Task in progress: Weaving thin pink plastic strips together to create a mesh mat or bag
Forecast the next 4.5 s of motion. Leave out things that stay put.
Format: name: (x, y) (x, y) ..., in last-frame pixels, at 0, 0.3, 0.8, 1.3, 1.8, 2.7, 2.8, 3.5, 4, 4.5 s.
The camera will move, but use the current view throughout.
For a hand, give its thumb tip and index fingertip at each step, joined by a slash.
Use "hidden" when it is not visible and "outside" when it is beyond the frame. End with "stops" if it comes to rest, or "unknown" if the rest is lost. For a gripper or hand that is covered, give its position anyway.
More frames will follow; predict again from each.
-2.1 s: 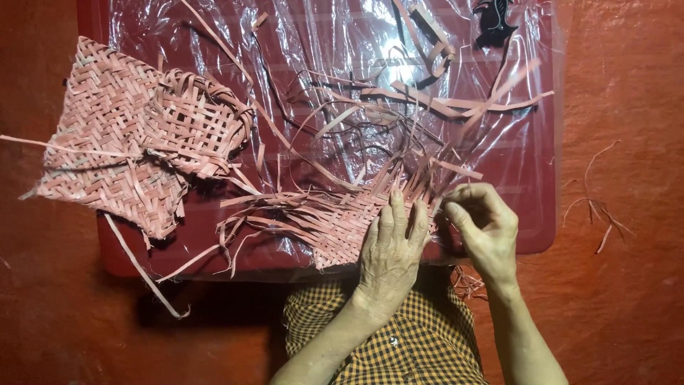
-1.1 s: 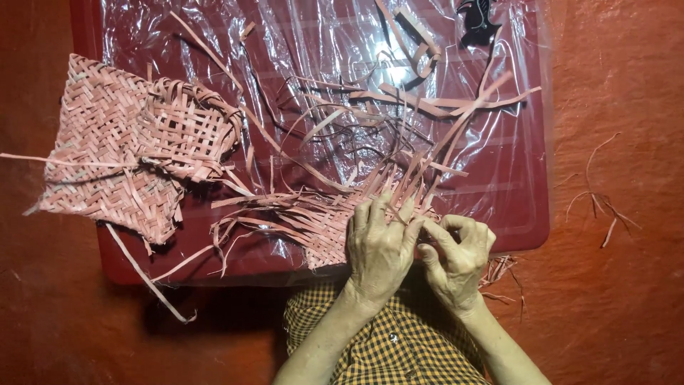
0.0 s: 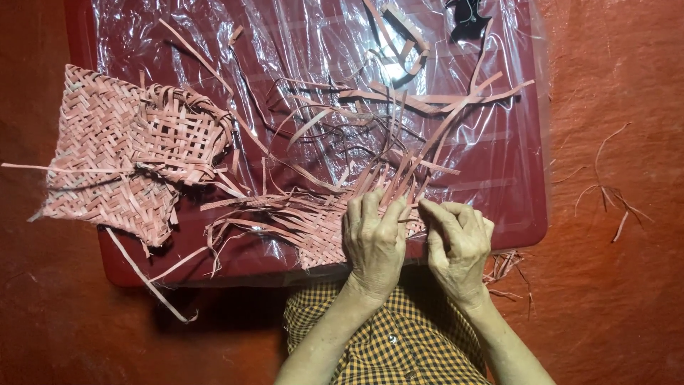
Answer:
partly woven pink mat with loose strip ends: (340, 224) (341, 224) (340, 225) (344, 227) (345, 224) (351, 233) (350, 235) (346, 239) stops
left hand: (407, 210)/(401, 205) (405, 209)/(402, 206) (385, 226)/(401, 205) (391, 200)/(410, 190) (405, 202)/(444, 193) (421, 212)/(421, 205) (416, 218)/(418, 213) (415, 234)/(415, 225) (410, 207)/(408, 179) (401, 212)/(410, 212)
right hand: (434, 223)/(423, 203) (435, 225)/(420, 209) (428, 225)/(422, 212) (418, 215)/(422, 211) (420, 217)/(428, 215) (422, 219)/(428, 212) (421, 219)/(428, 212) (421, 218)/(424, 215) (425, 218)/(426, 218) (426, 222)/(429, 221)

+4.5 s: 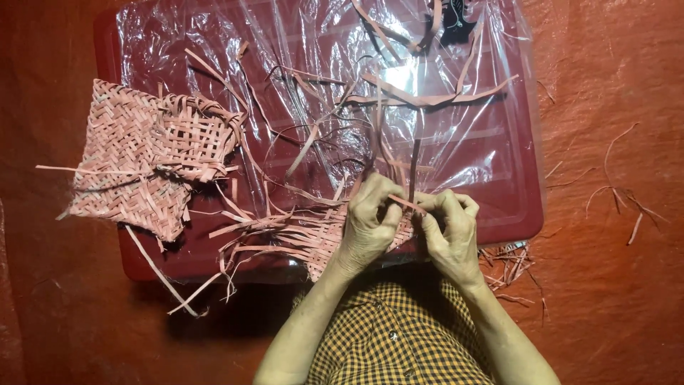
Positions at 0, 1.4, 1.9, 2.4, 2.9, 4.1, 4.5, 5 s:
left hand: (395, 203)/(402, 202) (407, 205)/(409, 198) (417, 200)/(413, 197) (401, 211)/(406, 207) (394, 203)/(402, 199) (394, 186)/(400, 184) (396, 202)/(398, 201) (393, 204)/(404, 192)
right hand: (418, 211)/(421, 210) (417, 211)/(420, 213) (414, 213)/(415, 215) (418, 211)/(418, 211) (422, 211)/(421, 207) (414, 193)/(415, 192) (414, 189)/(415, 190) (419, 184)/(415, 196)

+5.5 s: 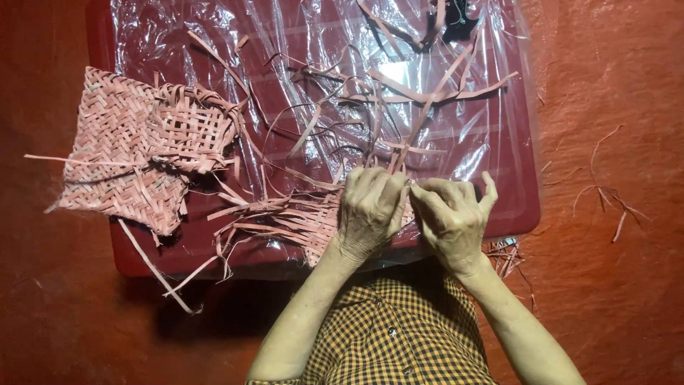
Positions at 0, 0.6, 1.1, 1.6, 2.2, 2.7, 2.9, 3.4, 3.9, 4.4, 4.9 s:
left hand: (401, 187)/(402, 182) (398, 180)/(387, 184) (396, 180)/(381, 192) (395, 182)/(385, 185) (385, 197)/(389, 201) (386, 199)/(388, 202) (386, 197)/(387, 202) (391, 196)/(389, 202) (386, 196)/(387, 200) (376, 188)/(381, 193) (342, 235)/(329, 215)
right hand: (419, 195)/(415, 190) (420, 192)/(419, 192) (421, 191)/(418, 192) (420, 192)/(419, 192) (418, 190)/(420, 196) (445, 188)/(438, 182) (421, 186)/(431, 162) (405, 180)/(416, 182) (442, 174)/(449, 166) (388, 209)/(396, 199) (401, 193)/(400, 195)

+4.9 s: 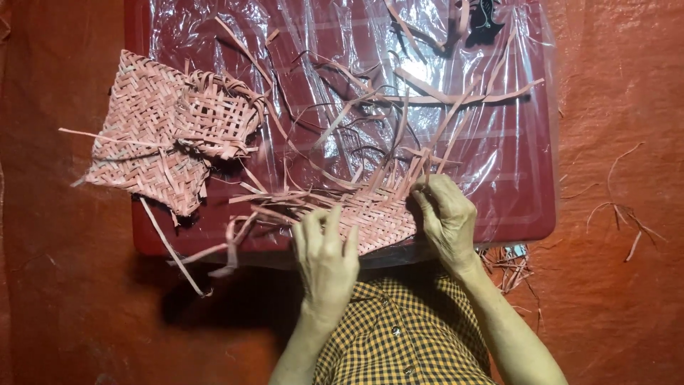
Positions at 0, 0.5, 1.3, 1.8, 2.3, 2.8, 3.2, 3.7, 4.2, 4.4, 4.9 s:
partly woven pink mat with loose strip ends: (361, 215) (358, 221) (397, 105) (415, 111) (378, 207) (371, 199) (366, 199) (370, 207) stops
left hand: (353, 227)/(342, 207) (388, 258)/(332, 203) (315, 180)/(286, 159) (377, 90)/(371, 99) (393, 243)/(373, 203) (416, 230)/(411, 178) (425, 223)/(405, 175) (414, 183)/(410, 176) (411, 180)/(408, 180) (408, 181)/(406, 180) (414, 183)/(416, 179)
right hand: (414, 190)/(413, 192) (423, 239)/(417, 209) (679, 215)/(676, 145) unknown

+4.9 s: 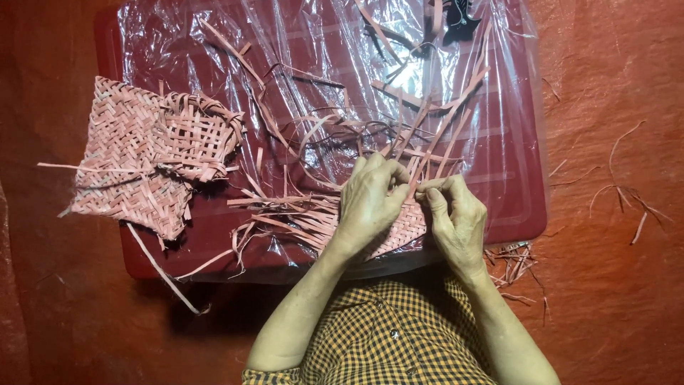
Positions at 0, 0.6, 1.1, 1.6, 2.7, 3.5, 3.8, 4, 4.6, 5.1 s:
left hand: (401, 190)/(403, 186) (414, 191)/(414, 171) (407, 189)/(412, 175) (412, 192)/(414, 177) (392, 198)/(406, 185) (391, 184)/(393, 179) (397, 201)/(408, 193) (392, 213)/(412, 194) (402, 202)/(395, 188) (407, 199)/(404, 193)
right hand: (430, 187)/(424, 194) (432, 184)/(428, 198) (440, 183)/(432, 200) (439, 184)/(433, 202) (417, 206)/(410, 197) (427, 209)/(414, 196) (425, 208)/(416, 199) (424, 210)/(416, 202) stops

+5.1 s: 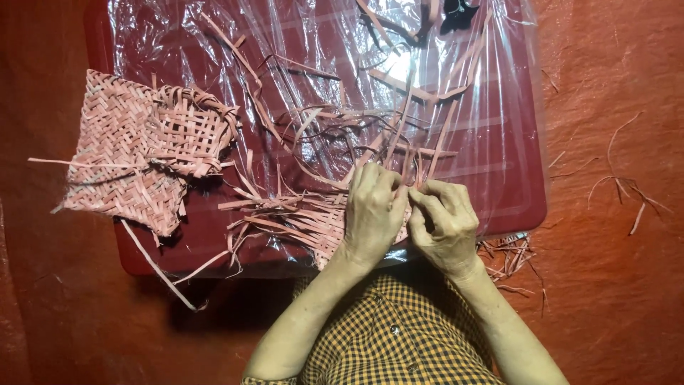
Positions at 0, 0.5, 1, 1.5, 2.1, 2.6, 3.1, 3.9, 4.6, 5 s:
left hand: (405, 191)/(402, 186) (399, 191)/(391, 195) (398, 182)/(388, 191) (388, 180)/(391, 186) (384, 208)/(394, 197) (388, 212)/(400, 189) (386, 216)/(399, 196) (375, 239)/(380, 239) (380, 213)/(392, 196) (381, 212)/(395, 194)
right hand: (419, 201)/(413, 198) (414, 201)/(426, 193) (407, 199)/(423, 192) (407, 198)/(421, 195) (409, 202)/(420, 198) (407, 200)/(421, 198) (420, 200)/(423, 193) (379, 189)/(379, 166) (409, 192)/(407, 176) (403, 209)/(401, 194)

